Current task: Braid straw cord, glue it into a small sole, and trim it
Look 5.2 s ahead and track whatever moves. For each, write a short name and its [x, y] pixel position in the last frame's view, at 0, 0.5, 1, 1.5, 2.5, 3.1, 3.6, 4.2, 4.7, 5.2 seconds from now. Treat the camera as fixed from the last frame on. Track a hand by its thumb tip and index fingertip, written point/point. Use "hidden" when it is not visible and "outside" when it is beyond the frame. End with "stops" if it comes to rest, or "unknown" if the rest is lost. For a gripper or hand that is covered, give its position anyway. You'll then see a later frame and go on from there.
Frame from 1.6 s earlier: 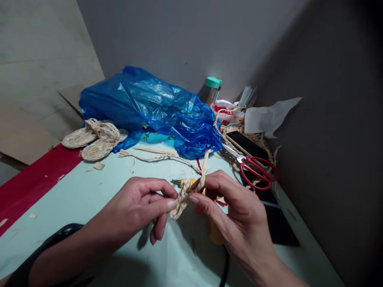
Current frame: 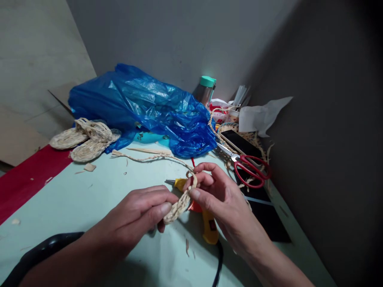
braided straw cord sole: [178, 206] [193, 182] [174, 205] [173, 205] [186, 190] [175, 195] [172, 196] [193, 177] [188, 181] [167, 191]
left hand: [176, 202]/[179, 224] [148, 174]/[153, 168] [178, 215]/[185, 204] [174, 207]/[185, 207] [172, 187]/[164, 160] [171, 190]/[168, 188] [169, 186]/[162, 190] [145, 159]/[161, 153] [159, 174]/[157, 201] [176, 192]/[185, 196]
right hand: [191, 188]/[197, 176] [210, 169]/[216, 162] [188, 194]/[203, 176] [183, 200]/[200, 181] [202, 187]/[221, 172] [192, 204]/[210, 181] [187, 206]/[207, 186] [215, 184]/[229, 171] [210, 185]/[223, 171] [191, 221]/[182, 210]

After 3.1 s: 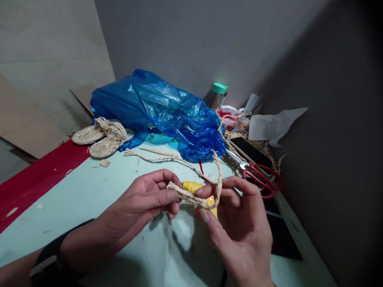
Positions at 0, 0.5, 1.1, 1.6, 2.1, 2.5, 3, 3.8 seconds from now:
braided straw cord sole: [187, 195] [185, 197] [205, 180] [200, 184] [180, 192] [172, 180] [165, 170] [170, 162]
left hand: [183, 190]/[180, 188] [183, 187]/[175, 190] [161, 159]/[173, 155] [172, 174]/[169, 200] [188, 193]/[196, 198] [179, 178]/[180, 183] [171, 175]/[171, 174] [179, 165]/[182, 165]
right hand: [203, 206]/[223, 186] [198, 207]/[219, 190] [227, 189]/[241, 178] [222, 189]/[235, 177] [201, 223]/[195, 211] [196, 226]/[180, 218] [239, 208]/[229, 215] [210, 219]/[220, 223]

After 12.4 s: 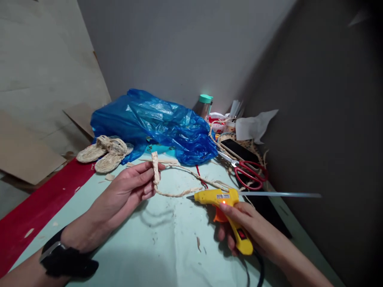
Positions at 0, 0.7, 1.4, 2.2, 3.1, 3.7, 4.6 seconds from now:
braided straw cord sole: [156, 169] [167, 180] [177, 202] [181, 204] [184, 210] [184, 213] [178, 202]
yellow hot glue gun: [224, 203] [217, 201] stops
left hand: [158, 170]/[159, 167] [170, 181]/[171, 181] [179, 201]/[182, 207] [182, 205]/[183, 211] [185, 209]/[184, 217] [184, 209]/[185, 229] [182, 207]/[180, 194]
right hand: [218, 200]/[222, 229] [183, 212]/[183, 212] [188, 210]/[186, 212] [190, 205]/[191, 209] [190, 206]/[187, 194] [189, 205]/[185, 202] [192, 206]/[193, 198]

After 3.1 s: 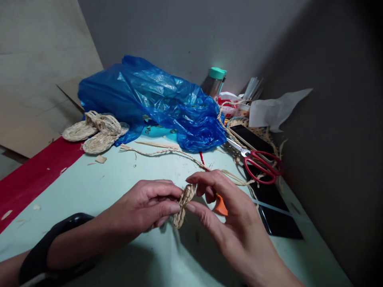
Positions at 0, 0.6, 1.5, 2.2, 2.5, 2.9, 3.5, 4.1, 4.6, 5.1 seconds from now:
braided straw cord sole: [184, 206] [183, 210] [177, 195] [172, 191] [176, 194] [179, 202] [177, 190] [169, 188] [163, 187] [175, 191]
left hand: [184, 204]/[182, 213] [184, 205]/[183, 227] [180, 200]/[179, 186] [179, 192]/[176, 186] [181, 197]/[187, 181] [176, 182]/[179, 171] [145, 145]/[170, 151] [171, 171]/[174, 180] [168, 168]/[175, 184] [184, 195]/[188, 200]
right hand: [192, 201]/[189, 187] [190, 201]/[185, 197] [193, 202]/[196, 194] [187, 213]/[189, 188] [182, 204]/[178, 201] [179, 211]/[177, 210] [180, 196]/[183, 190] [170, 221]/[177, 216] [205, 189]/[197, 202] [210, 184]/[201, 191]

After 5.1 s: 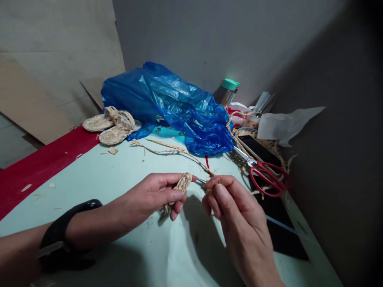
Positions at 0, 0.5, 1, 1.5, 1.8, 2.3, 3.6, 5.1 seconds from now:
braided straw cord sole: [181, 187] [187, 192] [196, 194] [198, 199] [197, 197] [198, 210] [190, 193] [170, 163]
left hand: [189, 192]/[192, 198] [193, 200]/[199, 182] [198, 207]/[196, 173] [196, 199]/[192, 219] [193, 187]/[197, 214] [169, 157]/[165, 154] [192, 204]/[186, 205] [176, 168]/[175, 170]
right hand: [217, 183]/[206, 190] [212, 185]/[212, 208] [193, 192]/[196, 198] [208, 187]/[207, 201] [209, 181]/[207, 195] [205, 187]/[203, 198] unknown

